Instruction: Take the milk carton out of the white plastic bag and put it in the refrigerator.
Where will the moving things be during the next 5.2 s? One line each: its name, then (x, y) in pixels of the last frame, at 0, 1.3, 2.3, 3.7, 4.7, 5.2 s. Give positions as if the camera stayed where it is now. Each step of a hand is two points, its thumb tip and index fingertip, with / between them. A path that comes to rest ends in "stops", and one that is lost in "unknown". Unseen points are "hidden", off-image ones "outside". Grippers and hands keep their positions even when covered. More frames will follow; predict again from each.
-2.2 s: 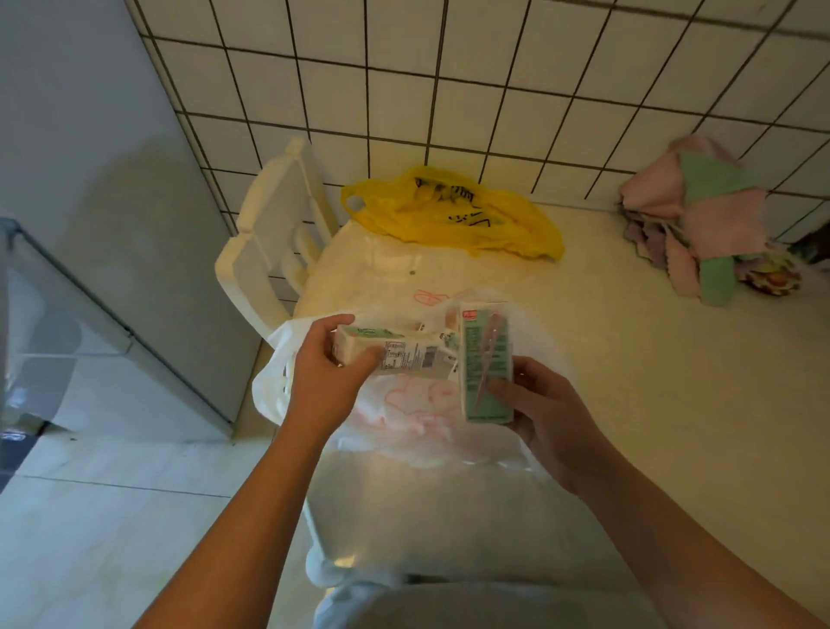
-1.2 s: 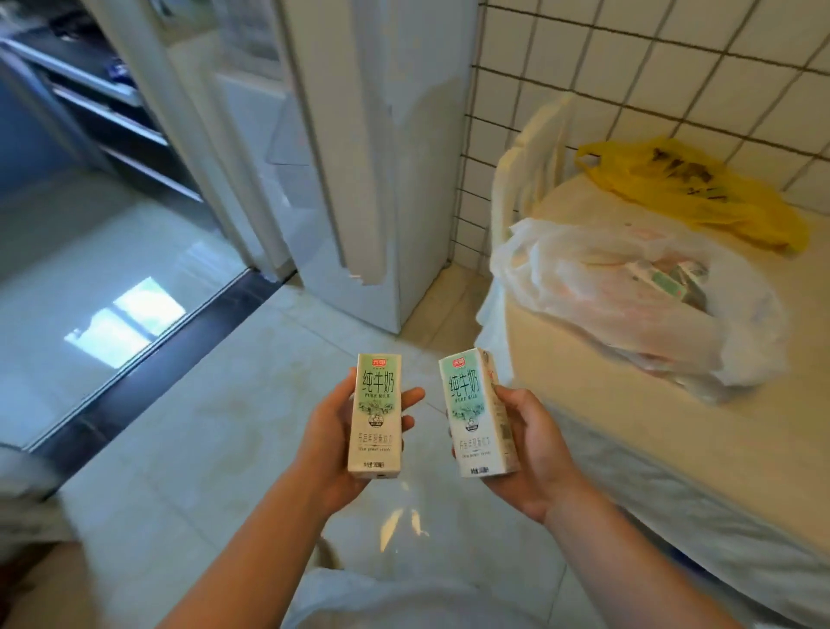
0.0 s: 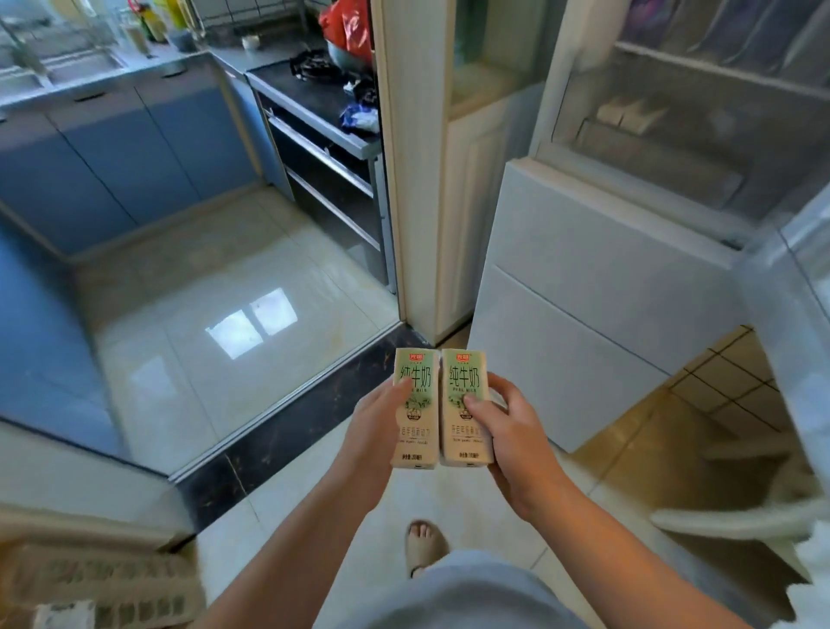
white and green milk carton: (416, 407) (687, 6) (660, 117) (657, 141) (671, 127) (671, 125)
white and green milk carton: (466, 407) (734, 14) (694, 132) (681, 160) (695, 143) (695, 133)
left hand: (409, 380)/(435, 382) outside (674, 96)/(668, 110) (637, 149)/(640, 133) (660, 128)/(656, 119) (657, 128)/(652, 121)
right hand: (466, 394)/(471, 372) outside (705, 95)/(697, 118) (666, 150)/(670, 143) (683, 139)/(697, 133) (693, 127)/(695, 126)

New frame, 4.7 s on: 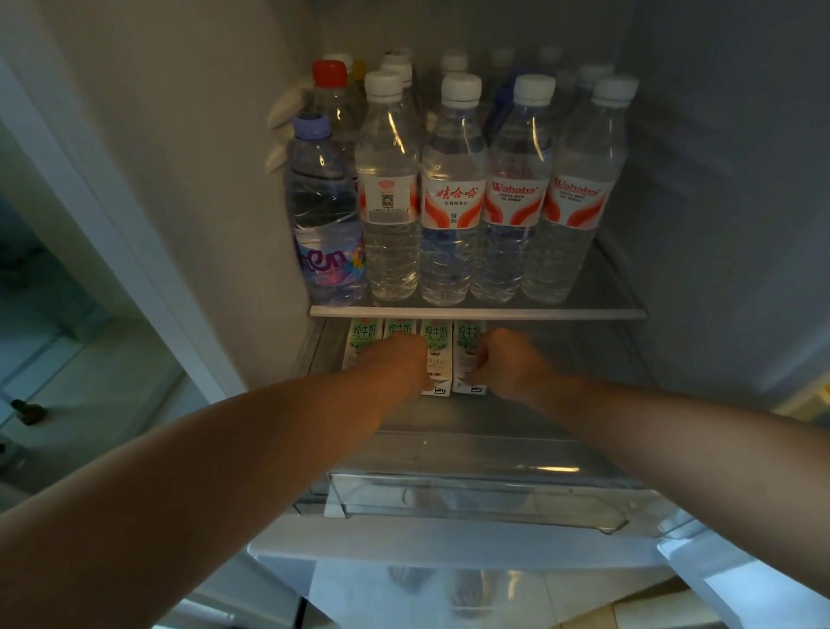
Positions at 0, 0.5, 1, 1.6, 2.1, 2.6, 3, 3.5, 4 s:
left hand: (433, 381)/(416, 358) (433, 391)/(414, 364) (436, 352)/(424, 354) (410, 468)/(361, 355) outside unknown
right hand: (466, 381)/(471, 359) (473, 373)/(474, 371) (452, 354)/(453, 309) (461, 486)/(480, 367) outside unknown

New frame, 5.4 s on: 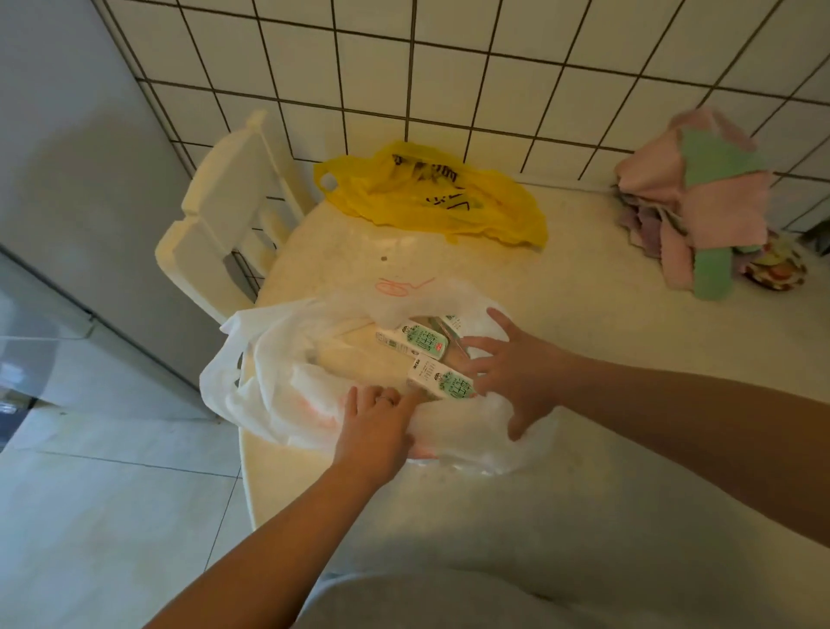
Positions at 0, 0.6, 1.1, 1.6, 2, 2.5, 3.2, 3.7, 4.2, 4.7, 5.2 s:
white and green milk carton: (441, 380) hidden hidden (419, 438) (409, 438) (400, 439) (369, 526) outside outside hidden hidden
white and green milk carton: (414, 338) (414, 338) (414, 338) (432, 381) (436, 384) (466, 390) (503, 494) outside outside outside outside
white plastic bag: (383, 376) (413, 400) (421, 406) (410, 405) (410, 405) (410, 405) (410, 405) (410, 405) (410, 405) hidden hidden
left hand: (413, 432)/(420, 388) (455, 465)/(455, 459) (449, 433)/(439, 431) (408, 445)/(398, 419) (393, 445)/(381, 427) (399, 437)/(369, 430) (394, 558)/(377, 517) outside outside unknown
right hand: (507, 435)/(475, 386) (559, 426)/(552, 417) (526, 404)/(537, 399) (453, 400)/(451, 373) (450, 403)/(449, 370) (458, 418)/(482, 382) (525, 537)/(487, 498) outside outside outside outside

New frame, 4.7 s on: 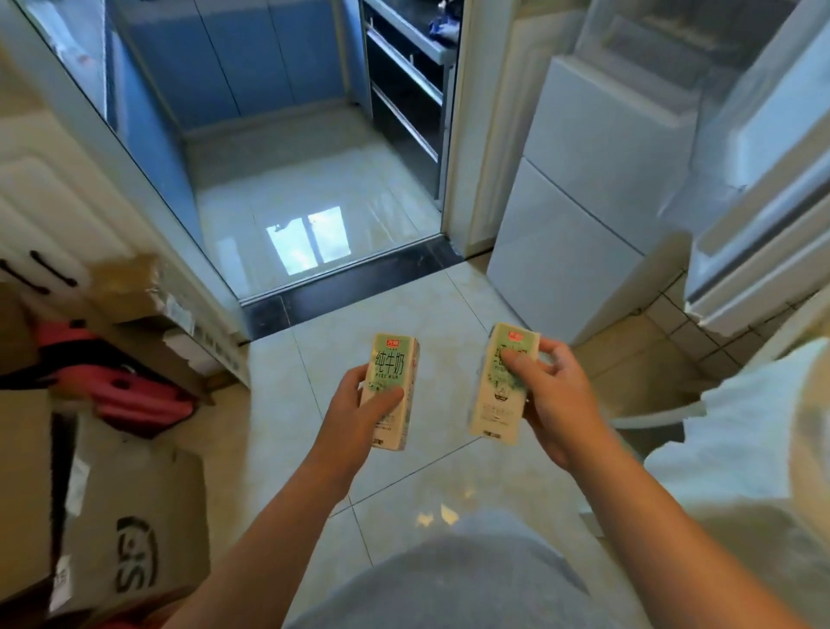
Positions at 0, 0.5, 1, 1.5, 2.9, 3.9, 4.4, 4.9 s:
white and green milk carton: (389, 392) (367, 274) (428, 191) (524, 128) (738, 49) (700, 121) stops
white and green milk carton: (504, 383) (439, 263) (466, 174) (552, 111) (772, 27) (726, 117) (723, 120) (714, 144)
left hand: (395, 386)/(388, 366) (366, 238)/(362, 236) (422, 134)/(422, 145) (524, 50)/(521, 68) outside (706, 53)/(701, 65) (708, 54)/(697, 48) (694, 63)/(696, 63)
right hand: (506, 354)/(515, 345) (433, 233)/(428, 235) (463, 146)/(458, 147) (552, 69)/(550, 71) outside (735, 66)/(735, 68) (735, 53)/(746, 58) (703, 81)/(732, 72)

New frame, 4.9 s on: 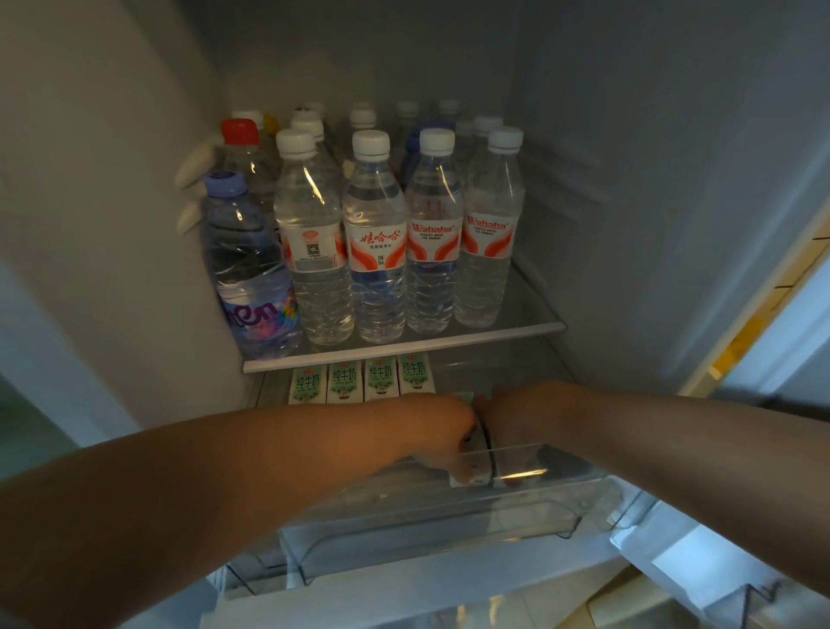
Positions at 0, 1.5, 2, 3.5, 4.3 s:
white and green milk carton: (471, 447) (449, 385) (426, 379) (426, 379) hidden
white and green milk carton: (511, 454) (483, 382) (459, 373) (459, 373) hidden
left hand: (476, 474)/(452, 449) (436, 395)/(404, 403) (395, 438)/(353, 375) unknown
right hand: (498, 471)/(476, 407) (454, 385)/(445, 355) (450, 437)/(456, 363) unknown

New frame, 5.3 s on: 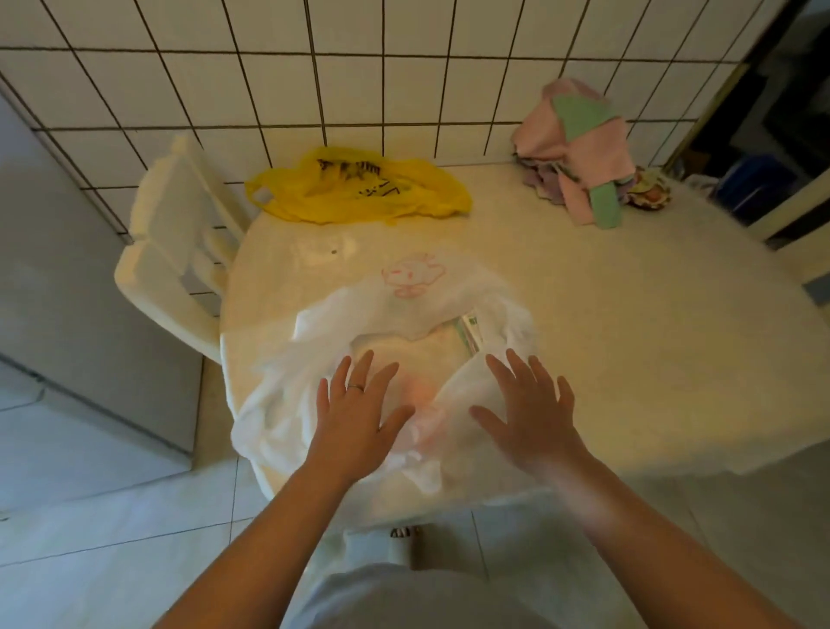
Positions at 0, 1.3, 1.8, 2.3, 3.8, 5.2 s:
white and green milk carton: hidden (380, 315) (380, 315) (386, 315) (339, 359) outside
white and green milk carton: hidden (421, 303) (421, 303) (412, 285) (447, 284) outside
white plastic bag: (386, 376) (412, 348) (411, 348) (390, 333) (390, 333) hidden
left hand: (412, 403)/(395, 363) (351, 250)/(340, 250) (347, 267)/(335, 254) (374, 297)/(368, 270) (341, 364)/(342, 359) unknown
right hand: (470, 398)/(491, 350) (445, 247)/(442, 250) (437, 262)/(432, 260) (407, 269)/(402, 258) (467, 282)/(446, 287) outside

